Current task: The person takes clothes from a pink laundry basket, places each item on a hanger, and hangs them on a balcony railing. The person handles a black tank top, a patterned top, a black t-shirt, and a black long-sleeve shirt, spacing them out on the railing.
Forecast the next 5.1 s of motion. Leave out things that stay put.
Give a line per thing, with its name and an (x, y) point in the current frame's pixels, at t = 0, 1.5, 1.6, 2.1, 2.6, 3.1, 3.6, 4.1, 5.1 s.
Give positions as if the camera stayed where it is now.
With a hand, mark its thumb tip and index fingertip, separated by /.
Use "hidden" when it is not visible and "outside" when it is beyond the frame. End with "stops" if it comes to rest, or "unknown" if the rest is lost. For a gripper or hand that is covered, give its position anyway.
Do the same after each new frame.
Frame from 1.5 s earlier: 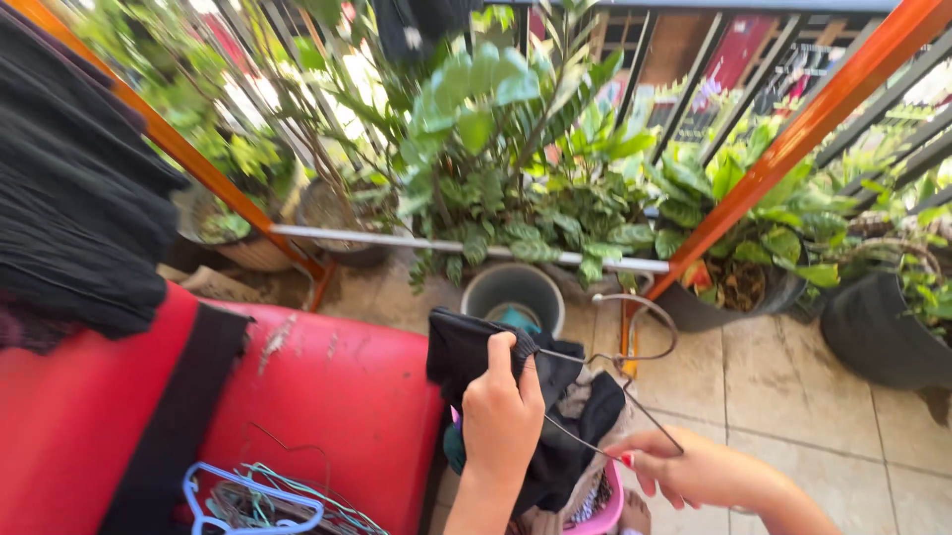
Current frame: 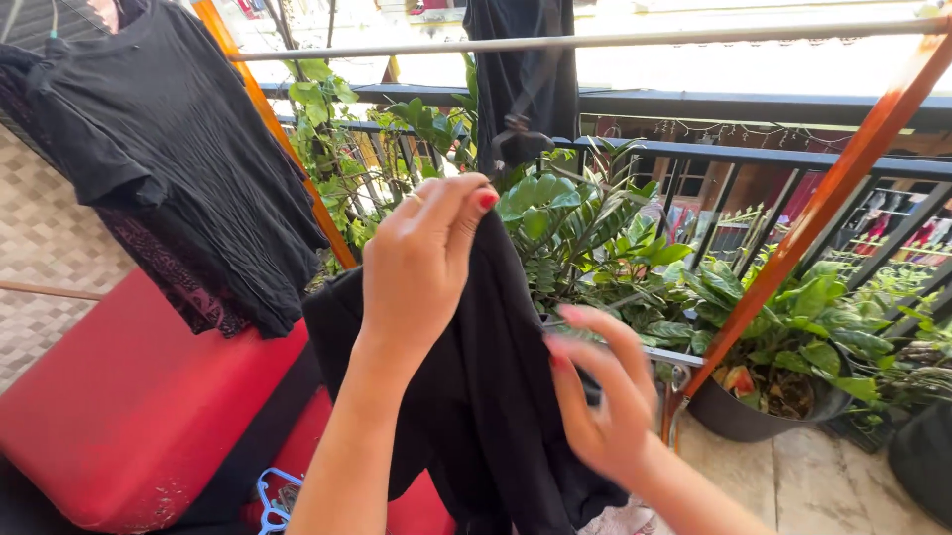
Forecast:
black long-sleeve shirt: (476, 401) (554, 382) (547, 374) (580, 312) (579, 280) (502, 246) (519, 201) (536, 142) (383, 22)
dark wire hanger: (498, 186) (570, 210) (568, 204) (611, 119) (577, 96) (452, 136) (624, 150) (629, 46) outside
left hand: (482, 202)/(482, 186) (405, 283)/(401, 287) (390, 271)/(395, 280) (427, 309)/(408, 281) (608, 404)/(591, 382) (637, 312)/(583, 278) (552, 280)/(525, 263) (477, 212)/(388, 221) outside
right hand: (567, 361)/(557, 350) (705, 258)/(689, 240) (694, 271)/(668, 232) (742, 199)/(737, 188) (709, 173)/(708, 162) (569, 199)/(570, 188) (659, 200)/(658, 195) (695, 141)/(697, 140) (446, 51)/(445, 36)

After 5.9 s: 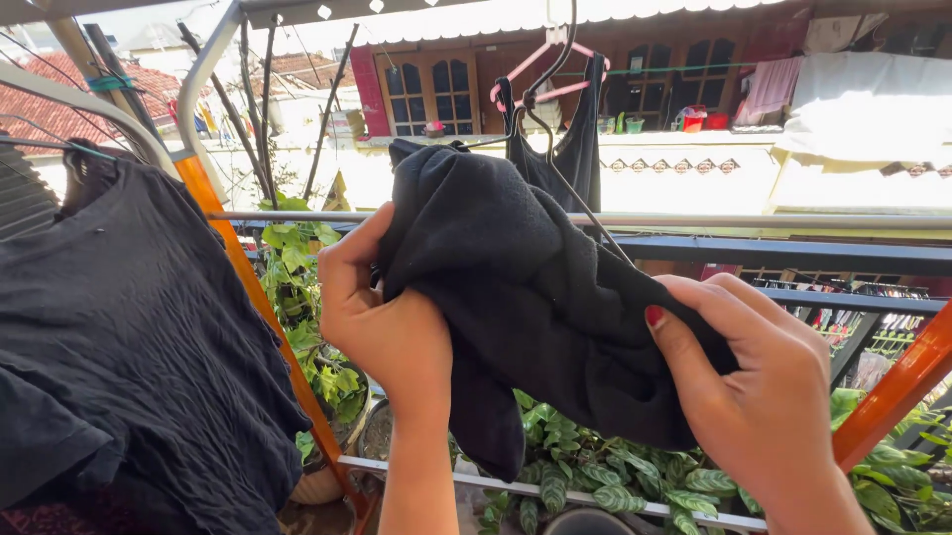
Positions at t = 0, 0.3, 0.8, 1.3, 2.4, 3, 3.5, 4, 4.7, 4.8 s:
black long-sleeve shirt: (535, 297) (464, 265) (368, 295) (359, 320) (559, 502) stops
dark wire hanger: (558, 186) (490, 88) (303, 46) (277, 126) (452, 231) hidden hidden hidden hidden hidden
left hand: (417, 251)/(386, 210) (322, 235)/(277, 204) (286, 274)/(242, 241) (317, 326)/(295, 287) outside/(584, 515) outside outside outside outside outside
right hand: (661, 312)/(646, 289) (634, 225)/(625, 193) (479, 163)/(415, 90) (386, 244)/(372, 148) (751, 492)/(711, 443) outside outside outside outside outside

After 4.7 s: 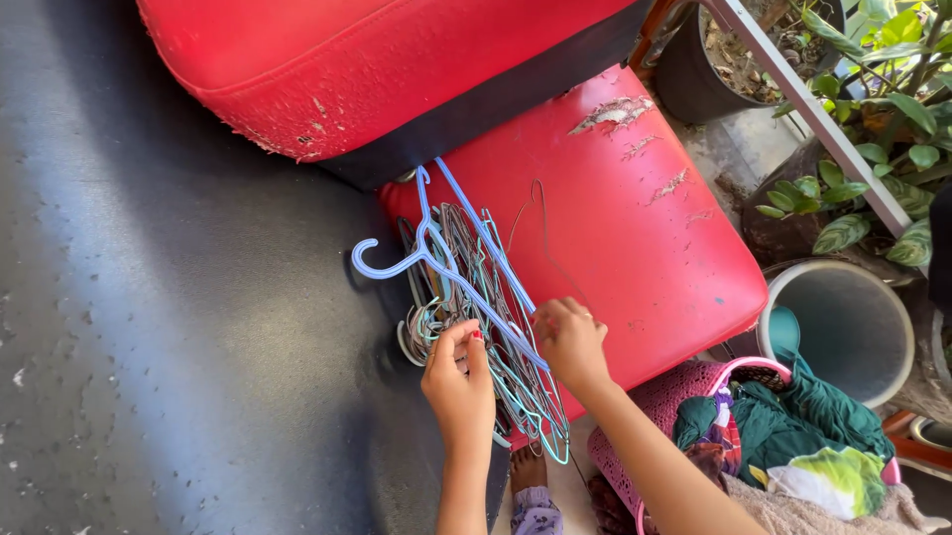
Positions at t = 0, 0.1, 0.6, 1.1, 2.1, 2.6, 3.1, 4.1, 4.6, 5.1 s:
thin wire hanger: (543, 253) (529, 257) (736, 419) outside outside outside outside hidden hidden hidden
brown tie-dye top: (683, 523) (683, 523) (683, 523) (683, 523) outside outside hidden hidden hidden hidden
left hand: (473, 341)/(477, 326) (479, 343)/(483, 328) (726, 404)/(749, 391) outside outside outside unknown
right hand: (550, 326)/(536, 327) (557, 317)/(549, 314) (802, 513)/(787, 505) outside outside outside unknown

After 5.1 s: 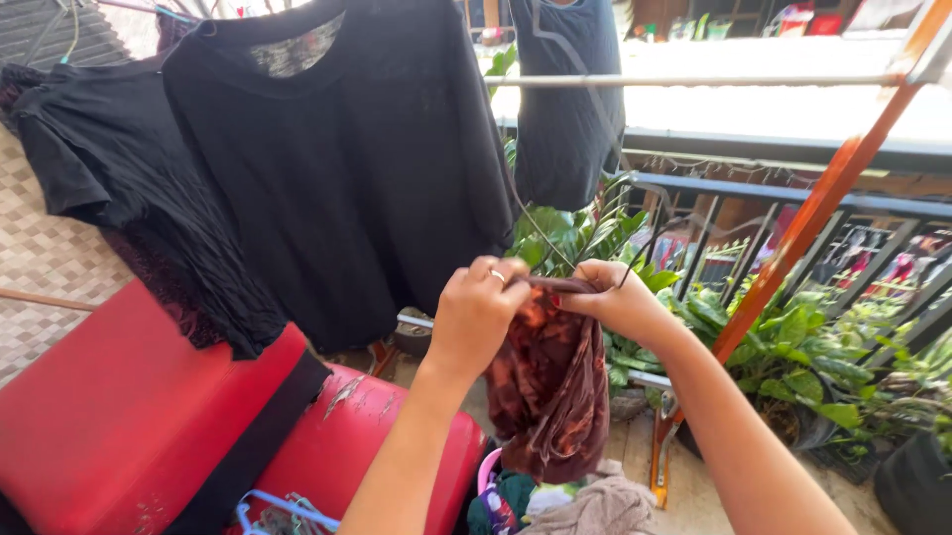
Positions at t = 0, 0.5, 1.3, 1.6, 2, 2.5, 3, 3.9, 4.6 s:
thin wire hanger: (595, 223) (698, 312) (551, 279) (576, 252) (606, 252) (491, 295) (519, 283) (527, 80) outside
brown tie-dye top: (547, 372) (490, 384) (478, 364) (500, 384) (515, 411) (503, 406) (541, 387) (539, 301) (439, 144)
left hand: (510, 281)/(520, 296) (453, 253)/(467, 234) (466, 252)/(488, 207) (506, 236)/(488, 238) (546, 235)/(523, 251) (444, 304)/(439, 317) (471, 287)/(467, 297) (442, 87)/(442, 79) outside
right hand: (556, 302)/(571, 301) (649, 382)/(626, 379) (585, 347)/(591, 366) (629, 315)/(616, 319) (551, 364)/(542, 351) (640, 311)/(615, 295) (609, 281)/(596, 261) (640, 122)/(643, 114) outside

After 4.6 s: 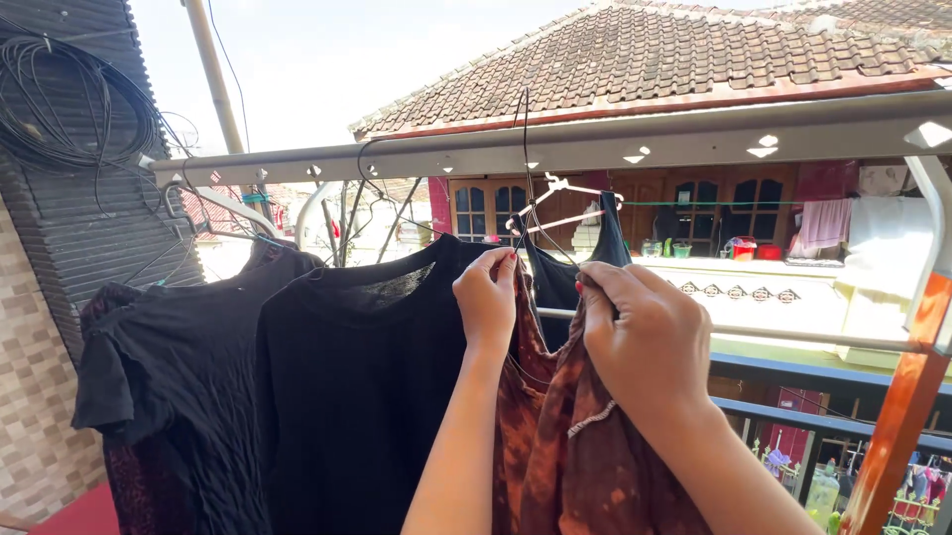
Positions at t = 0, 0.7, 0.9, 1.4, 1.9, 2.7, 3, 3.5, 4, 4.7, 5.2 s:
black long-sleeve shirt: (364, 394) (364, 394) (364, 394) (364, 394) (356, 394) (267, 376) (272, 366) (274, 386) (223, 402) stops
dark wire hanger: (379, 238) (379, 238) (379, 238) (379, 238) (368, 233) (227, 232) (222, 232) (220, 232) stops
thin wire hanger: (535, 245) (480, 266) (484, 262) (495, 262) (433, 253) (356, 256) (361, 257) (286, 254) (283, 262) (309, 263) (309, 263)
brown tie-dye top: (573, 438) (511, 440) (506, 444) (545, 441) (516, 432) (396, 418) (448, 421) (367, 435) (313, 428) (384, 475) (384, 475)
left hand: (513, 255)/(514, 254) (413, 273)/(419, 267) (398, 285)/(405, 278) (388, 293)/(383, 275) (303, 269)/(324, 235) (187, 273)/(206, 257) (210, 256)/(213, 240) (237, 252)/(242, 241) (237, 267)/(248, 259) (279, 259)/(291, 249) (379, 313)/(386, 304)
right hand: (588, 283)/(585, 277) (482, 321)/(478, 300) (494, 319)/(483, 298) (508, 335)/(491, 265) (415, 309)/(415, 279) (322, 299)/(362, 234) (334, 302)/(358, 235) (266, 300)/(291, 240) (260, 305)/(286, 247) (317, 293)/(337, 268) (444, 348)/(440, 331)

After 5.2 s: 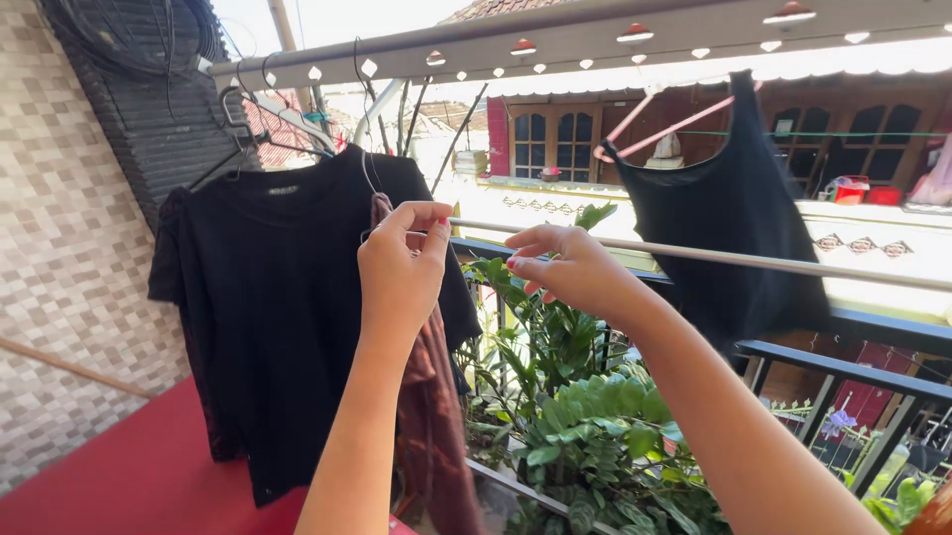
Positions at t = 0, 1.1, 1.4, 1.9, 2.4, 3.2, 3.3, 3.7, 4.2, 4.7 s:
left hand: (443, 225)/(451, 216) outside outside outside outside outside outside outside outside outside
right hand: (514, 269)/(509, 251) outside outside outside outside outside outside outside outside outside

